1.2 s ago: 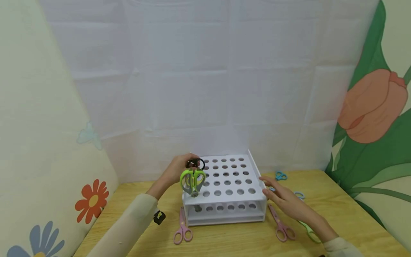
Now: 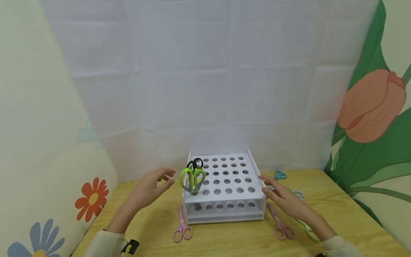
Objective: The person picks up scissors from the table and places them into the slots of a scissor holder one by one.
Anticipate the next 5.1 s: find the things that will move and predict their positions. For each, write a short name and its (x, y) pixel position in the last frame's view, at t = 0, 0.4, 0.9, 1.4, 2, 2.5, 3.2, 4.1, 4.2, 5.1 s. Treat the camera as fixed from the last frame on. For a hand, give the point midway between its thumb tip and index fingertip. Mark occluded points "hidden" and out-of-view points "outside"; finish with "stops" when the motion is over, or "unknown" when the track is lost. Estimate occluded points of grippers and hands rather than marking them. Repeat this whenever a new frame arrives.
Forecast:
left hand: (169, 178) (173, 197) (176, 210) (174, 213) (171, 217) (176, 230) (177, 228) (177, 219) (177, 219) (179, 213)

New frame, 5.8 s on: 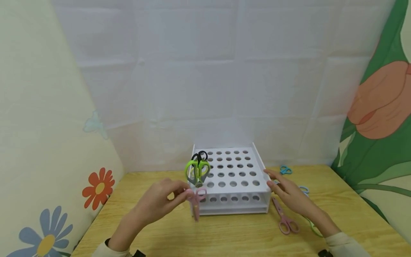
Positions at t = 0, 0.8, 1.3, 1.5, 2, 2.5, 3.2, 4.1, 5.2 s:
small pink scissors: (196, 201) (214, 171) (218, 170) (220, 172) (222, 178) (222, 180) stops
left hand: (184, 196) (202, 166) (207, 165) (209, 169) (212, 175) (212, 180) (207, 179) (176, 167) (183, 168)

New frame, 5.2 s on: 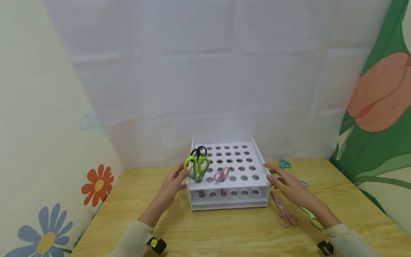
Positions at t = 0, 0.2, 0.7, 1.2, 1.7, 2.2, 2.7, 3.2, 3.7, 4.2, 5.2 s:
light blue scissors: (301, 183) (301, 183) (301, 183) (301, 183) (301, 183) (296, 183) (296, 183) (297, 182) (297, 182) (305, 177) (282, 158)
right hand: (259, 171) (260, 171) (260, 171) (273, 171) (288, 184) (292, 185) (294, 185) (295, 182) (297, 177) (306, 170) (287, 149)

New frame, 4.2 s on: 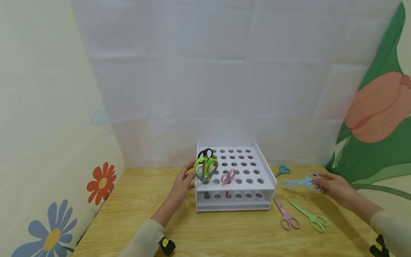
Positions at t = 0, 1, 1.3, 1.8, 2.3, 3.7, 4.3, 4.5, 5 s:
light blue scissors: (304, 182) (286, 163) (275, 168) (264, 171) (258, 169) (248, 178) stops
right hand: (307, 175) (293, 155) (279, 160) (264, 162) (253, 160) (239, 173) (240, 171) (243, 168) (254, 162)

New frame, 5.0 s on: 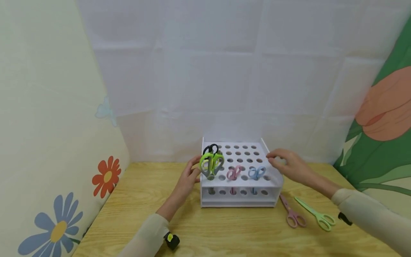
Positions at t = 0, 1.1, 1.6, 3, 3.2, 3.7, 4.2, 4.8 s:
right hand: (261, 159) (285, 157) (290, 166) (284, 169) (283, 170) (281, 170) (279, 171) (282, 168)

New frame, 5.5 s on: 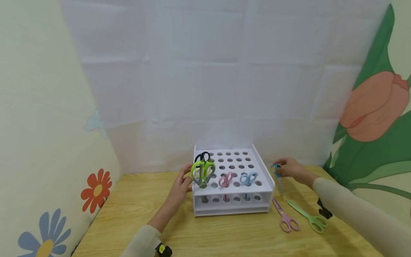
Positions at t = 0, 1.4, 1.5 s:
teal-handled scissors: (278, 176) (271, 149) (268, 149)
right hand: (267, 168) (261, 141) (258, 140)

